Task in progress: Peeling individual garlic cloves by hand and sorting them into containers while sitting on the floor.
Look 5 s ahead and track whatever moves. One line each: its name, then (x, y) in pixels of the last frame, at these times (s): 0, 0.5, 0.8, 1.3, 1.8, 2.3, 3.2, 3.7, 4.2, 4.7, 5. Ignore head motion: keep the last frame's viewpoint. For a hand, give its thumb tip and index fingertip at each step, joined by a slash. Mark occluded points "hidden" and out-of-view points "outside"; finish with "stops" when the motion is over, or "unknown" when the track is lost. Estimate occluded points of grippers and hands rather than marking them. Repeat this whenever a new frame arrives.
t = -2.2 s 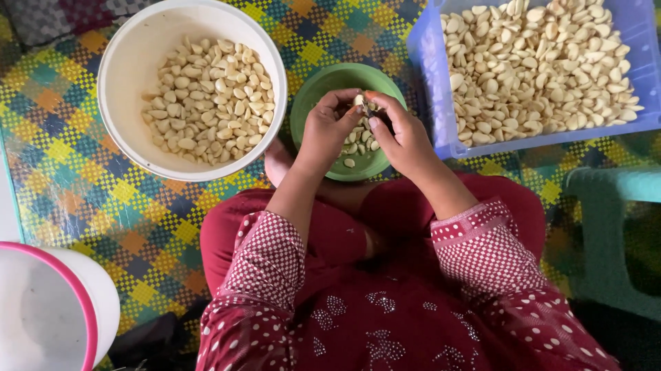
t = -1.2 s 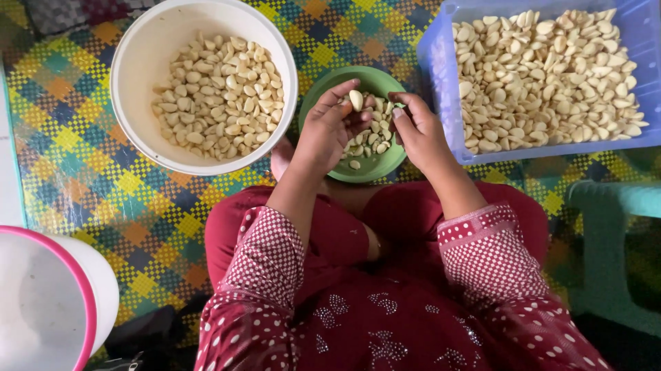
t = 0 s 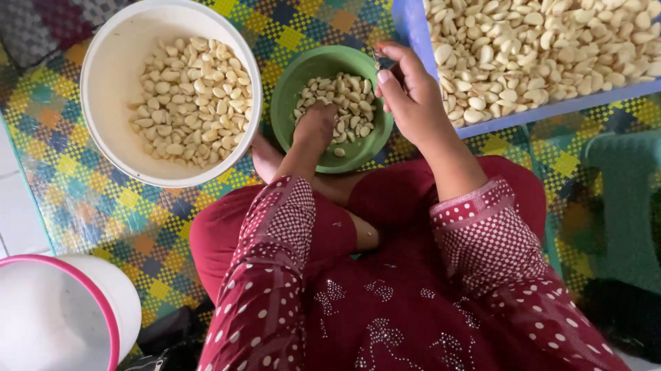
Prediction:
small dark-handled knife: (379, 65) (368, 83) (354, 94) (354, 95) (367, 83) (352, 96) (378, 64) (412, 45) (376, 75) (346, 97) (344, 99)
garlic clove: hidden (333, 77) (339, 76) (344, 81) (346, 83) (341, 77) hidden hidden hidden hidden hidden
left hand: (327, 122)/(332, 114) (331, 86)/(331, 68) (336, 84)/(340, 67) (344, 87)/(348, 74) (344, 90)/(347, 71) (341, 92)/(343, 63) (227, 98)/(240, 67) (342, 114)/(357, 94) (328, 88)/(328, 74) (316, 89)/(318, 79) (326, 93)/(324, 82)
right hand: (383, 74)/(377, 50) (371, 87)/(363, 63) (356, 100)/(351, 69) (355, 100)/(349, 72) (367, 87)/(364, 59) (354, 103)/(347, 68) (380, 73)/(378, 47) (408, 54)/(407, 23) (374, 79)/(367, 48) (349, 104)/(340, 74) (349, 106)/(341, 78)

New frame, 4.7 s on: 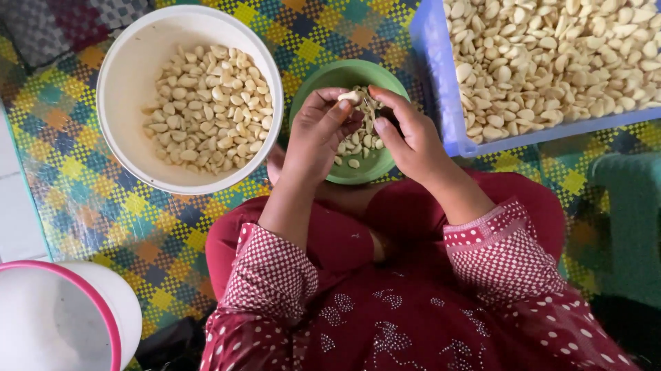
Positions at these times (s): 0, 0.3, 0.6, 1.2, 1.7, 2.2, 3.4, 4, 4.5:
small dark-handled knife: (376, 111) (375, 113) (376, 114) (372, 117) (379, 112) (380, 112) (423, 80) (402, 101) (404, 133)
garlic clove: (349, 97) (355, 100) (355, 101) (354, 103) (362, 108) (352, 98) hidden hidden hidden
garlic clove: hidden hidden hidden hidden hidden hidden hidden (319, 114) (298, 122)
left hand: (345, 102)/(345, 92) (354, 106)/(351, 96) (354, 109)/(350, 95) (357, 109)/(352, 98) (367, 117)/(358, 103) (348, 107)/(349, 89) (373, 128)/(373, 121) (321, 120)/(318, 102) (297, 126)/(297, 114)
right hand: (379, 119)/(372, 89) (379, 120)/(373, 92) (381, 121)/(372, 93) (378, 118)/(370, 93) (384, 113)/(377, 98) (386, 114)/(378, 90) (426, 89)/(419, 58) (403, 103)/(397, 89) (404, 113)/(403, 98)

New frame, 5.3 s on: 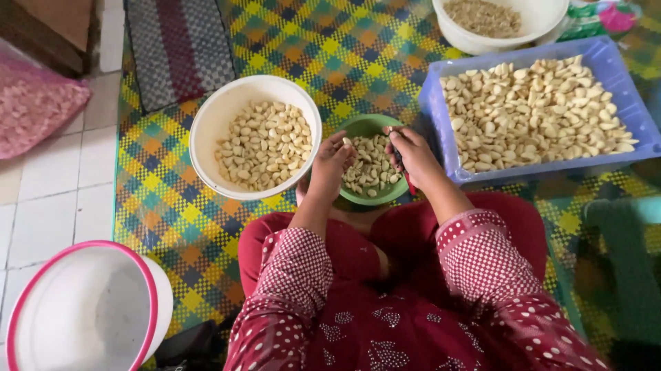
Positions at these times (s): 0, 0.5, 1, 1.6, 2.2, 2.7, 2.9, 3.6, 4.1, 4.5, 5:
small dark-handled knife: (399, 160) (399, 147) (392, 141) (375, 137) (379, 135) (381, 135) (382, 134) (408, 112) (407, 114) (397, 123) (387, 131)
garlic clove: (347, 142) (372, 140) (374, 130) (360, 131) (368, 133) (370, 134) (373, 137) hidden hidden hidden hidden
left hand: (347, 145)/(345, 134) (375, 143)/(372, 131) (376, 132)/(373, 122) (356, 131)/(359, 126) (368, 135)/(367, 130) (370, 136)/(369, 132) (372, 139)/(371, 135) (301, 125)/(296, 109) (362, 164)/(366, 155) (367, 136)/(367, 127) (369, 130)/(373, 127)
right hand: (392, 132)/(388, 129) (396, 131)/(389, 127) (394, 139)/(385, 133) (379, 140)/(372, 128) (380, 138)/(374, 120) (381, 139)/(375, 125) (383, 136)/(379, 126) (410, 114)/(402, 102) (410, 117)/(401, 107) (395, 125)/(390, 120) (386, 136)/(381, 116)

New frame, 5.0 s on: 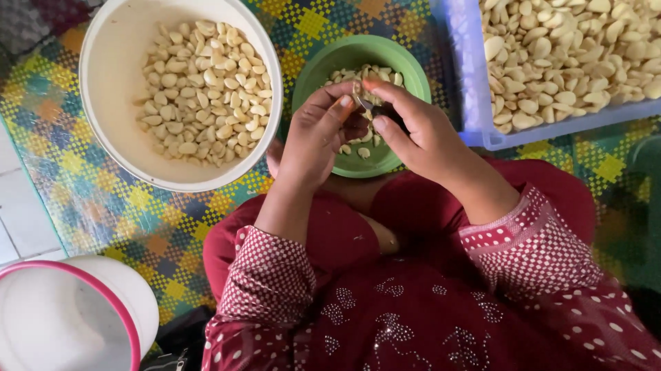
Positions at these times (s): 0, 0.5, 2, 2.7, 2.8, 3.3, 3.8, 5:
small dark-handled knife: (377, 110) (376, 112) (398, 83) (367, 117) (368, 117) (369, 113) (378, 97) (386, 92)
garlic clove: (356, 90) (360, 98) (357, 107) (356, 98) (356, 99) (357, 101) (355, 99) (272, 86)
left hand: (348, 99)/(354, 87) (360, 109)/(359, 88) (356, 118)/(356, 100) (349, 109)/(352, 95) (350, 109)/(353, 95) (350, 110)/(355, 95) (347, 106)/(354, 95) (277, 92)/(273, 78)
right hand: (376, 119)/(367, 83) (377, 122)/(369, 86) (400, 89)/(389, 72) (370, 124)/(367, 94) (370, 123)/(366, 95) (368, 121)/(365, 97) (379, 105)/(368, 83) (389, 102)/(381, 72)

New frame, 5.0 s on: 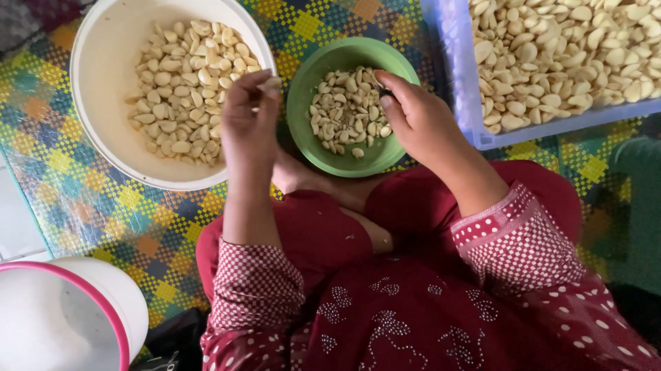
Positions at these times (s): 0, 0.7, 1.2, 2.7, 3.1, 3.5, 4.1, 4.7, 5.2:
small dark-handled knife: (383, 92) (390, 100) (378, 107) (370, 107) (372, 108) (374, 121) (381, 116) (378, 108) (373, 118)
left hand: (275, 90)/(272, 76) (332, 114)/(345, 94) (332, 114)/(337, 104) (358, 104)/(349, 97) (267, 99)/(260, 84) (338, 101)/(346, 77) (345, 76)/(340, 66) (345, 106)/(343, 90) (349, 107)/(347, 89)
right hand: (386, 102)/(378, 72) (392, 108)/(388, 78) (385, 117)/(370, 94) (374, 114)/(364, 89) (377, 117)/(362, 97) (381, 132)/(376, 122) (389, 123)/(385, 118) (375, 118)/(369, 89) (373, 124)/(365, 91)

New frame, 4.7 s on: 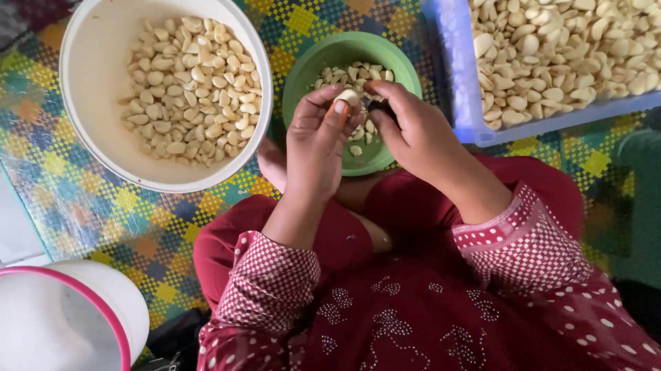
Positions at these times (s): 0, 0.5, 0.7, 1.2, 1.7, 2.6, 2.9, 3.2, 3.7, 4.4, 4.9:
small dark-handled knife: (374, 105) (368, 116) (370, 115) (374, 109) (383, 89) (388, 78) (389, 83) (373, 104) (377, 104) (391, 86) (391, 84)
garlic clove: hidden hidden hidden hidden hidden hidden (339, 108) (340, 90) (270, 74) hidden hidden
left hand: (339, 104)/(337, 87) (343, 105)/(341, 86) (348, 106)/(344, 87) (358, 111)/(351, 93) (258, 87)/(254, 66) (325, 99)/(319, 92) (332, 113)/(334, 95) (334, 99)/(333, 75) (263, 83)/(269, 60) (351, 127)/(352, 121) (345, 96)/(345, 82)
right hand: (370, 116)/(364, 85) (369, 123)/(360, 88) (372, 122)/(363, 87) (377, 117)/(370, 92) (385, 97)/(374, 70) (394, 86)/(381, 65) (393, 94)/(379, 76) (375, 113)/(362, 83) (379, 107)/(367, 85) (395, 96)/(382, 69) (394, 92)/(381, 68)

